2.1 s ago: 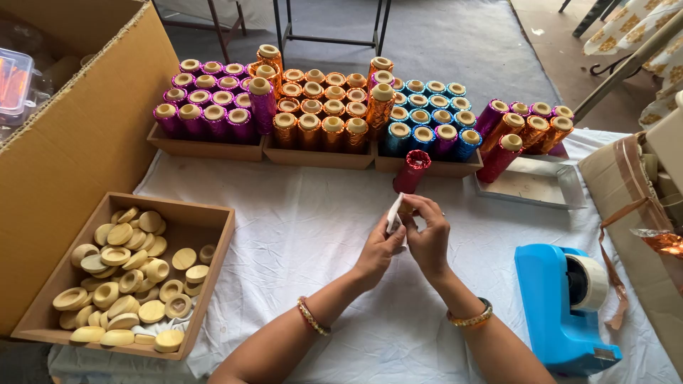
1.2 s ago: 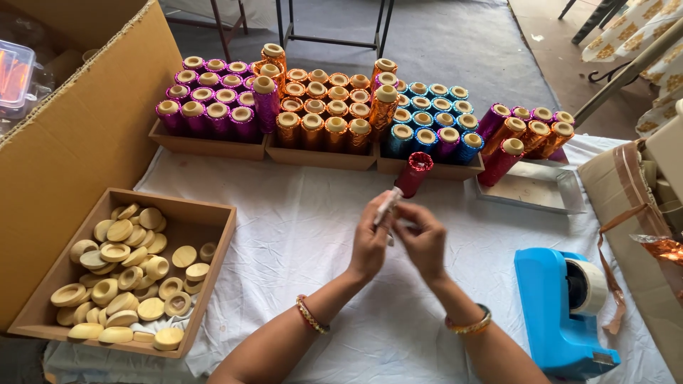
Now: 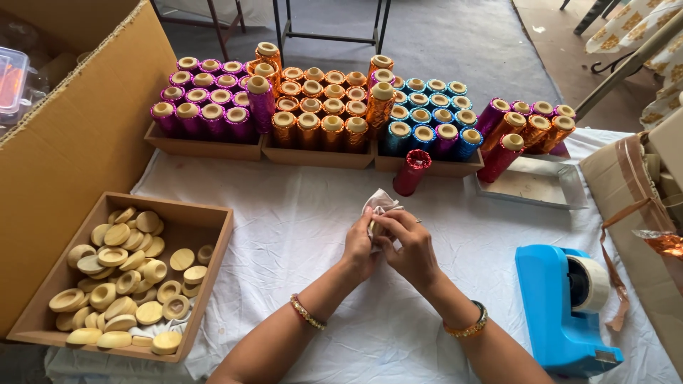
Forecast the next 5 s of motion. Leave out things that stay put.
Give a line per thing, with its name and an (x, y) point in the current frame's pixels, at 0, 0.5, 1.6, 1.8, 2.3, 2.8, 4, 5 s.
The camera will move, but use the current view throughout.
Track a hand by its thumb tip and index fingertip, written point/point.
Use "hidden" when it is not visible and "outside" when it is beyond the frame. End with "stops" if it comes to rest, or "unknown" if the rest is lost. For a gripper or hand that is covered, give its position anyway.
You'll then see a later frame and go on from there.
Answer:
white wiping cloth: (380, 205) (387, 213) (386, 210) (401, 212) (382, 214) (396, 233) (387, 215) (385, 217)
left hand: (366, 208)/(387, 212) (382, 211)/(398, 212) (369, 206)/(391, 207) (394, 220)/(400, 199) (374, 201)/(401, 203) (391, 213)/(400, 209) (395, 215)/(403, 211) (371, 207)/(393, 204)
right hand: (380, 237)/(374, 216) (376, 246)/(379, 226) (379, 233)/(386, 214) (387, 228)/(394, 213) (376, 239)/(381, 218) (376, 244)/(382, 229) (374, 250)/(376, 230) (378, 242)/(384, 224)

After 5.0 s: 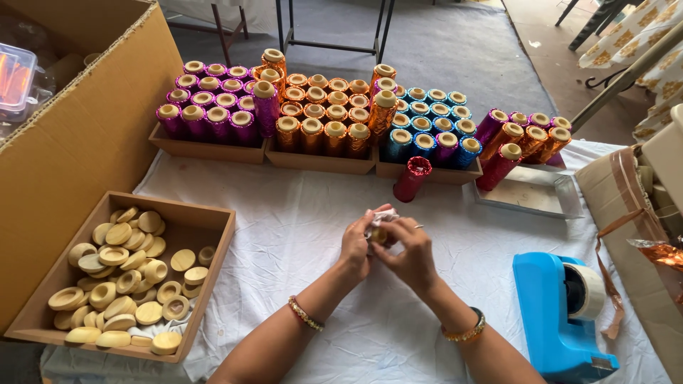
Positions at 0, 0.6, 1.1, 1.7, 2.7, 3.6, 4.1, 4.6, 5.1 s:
white wiping cloth: (381, 220) (391, 242) stops
round wooden cap: (379, 235) (426, 176) (413, 164) (415, 165) (414, 168) (555, 145) (523, 158) stops
red foil-wrapped tube: (412, 179) (412, 179) (412, 179) (412, 179) (407, 182) (537, 164) (509, 174) stops
left hand: (367, 210)/(389, 206) (386, 222)/(402, 228) stops
right hand: (374, 244)/(380, 226) (423, 184)/(429, 168) (416, 166)/(408, 157) (418, 167)/(408, 159) (397, 191)/(420, 161) (523, 161)/(556, 148) (503, 174)/(527, 163) (499, 176)/(527, 161) (557, 144)/(607, 109)

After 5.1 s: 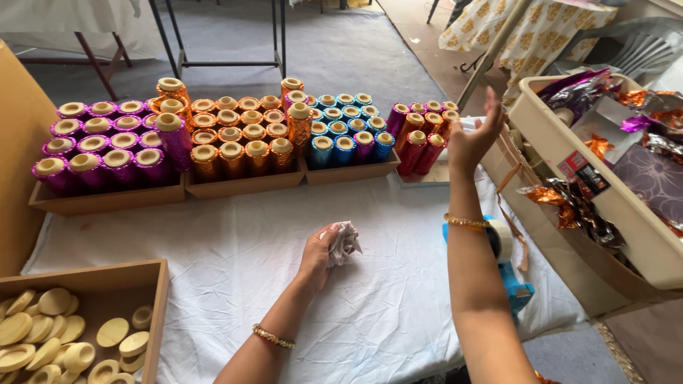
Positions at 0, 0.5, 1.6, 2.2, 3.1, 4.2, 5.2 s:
white wiping cloth: (344, 242) (329, 225) (317, 231) (313, 236) (307, 239) stops
purple patterned box of foil scraps: (655, 171) (655, 171) outside outside outside (676, 160) (676, 160)
left hand: (335, 224)/(350, 228) (307, 219)/(325, 222) (314, 218)/(323, 224) (309, 223)/(318, 226) (304, 225)/(312, 228) (304, 224)/(313, 227) (316, 228)/(314, 227)
right hand: (461, 123)/(491, 89) (328, 268)/(311, 241) (679, 197)/(672, 184) outside (630, 173)/(647, 144) (663, 175)/(672, 164) outside

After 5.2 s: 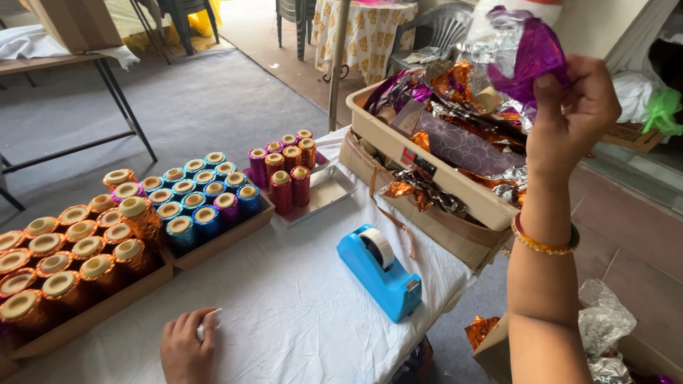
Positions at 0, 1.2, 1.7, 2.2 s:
white wiping cloth: (204, 327) (223, 323) (231, 331) (219, 337)
purple foil sheet: (529, 59) (401, 218) (410, 223) (410, 223)
left hand: (213, 315)/(212, 313) (231, 321)/(222, 308) (248, 326)/(225, 296) (214, 316)/(174, 288)
right hand: (544, 78)/(547, 79) (413, 236)/(397, 216) (290, 293)/(262, 273) (221, 337)/(207, 324)

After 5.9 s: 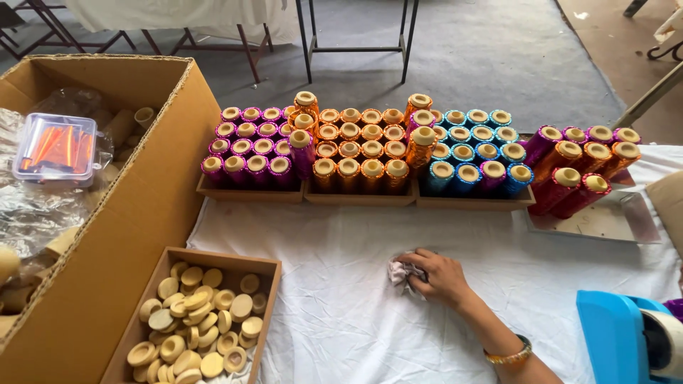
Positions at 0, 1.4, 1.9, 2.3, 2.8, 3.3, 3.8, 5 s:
white wiping cloth: (404, 274) (383, 229) (400, 244) (398, 243) (395, 242) (393, 242) (399, 243) (391, 248)
plain cream tube: hidden (436, 243) (411, 254) (406, 253) (410, 251) (401, 254) stops
right hand: (410, 277)/(399, 260) (448, 244)/(458, 236) (415, 271)/(432, 271) (425, 273)/(422, 265) (417, 265)/(427, 260) (411, 272)/(422, 264) (423, 267)/(421, 262) (423, 261)/(425, 254)

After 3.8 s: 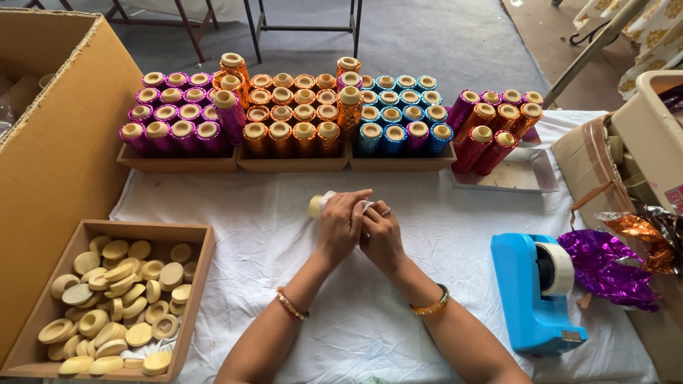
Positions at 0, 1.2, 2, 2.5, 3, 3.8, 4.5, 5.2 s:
white wiping cloth: (333, 199) (329, 207) (370, 211) (363, 211) (337, 223) (337, 214) (337, 205) (364, 210)
plain cream tube: (334, 207) (341, 211) (332, 217) (350, 213) (345, 214) (342, 209) (339, 209) (349, 213)
left hand: (357, 202)/(363, 194) (363, 207)/(364, 198) (364, 207)/(366, 209) (355, 201)/(352, 203) (337, 193)/(336, 198) (339, 194)/(339, 199) (368, 209)/(373, 197) (358, 206)/(358, 203)

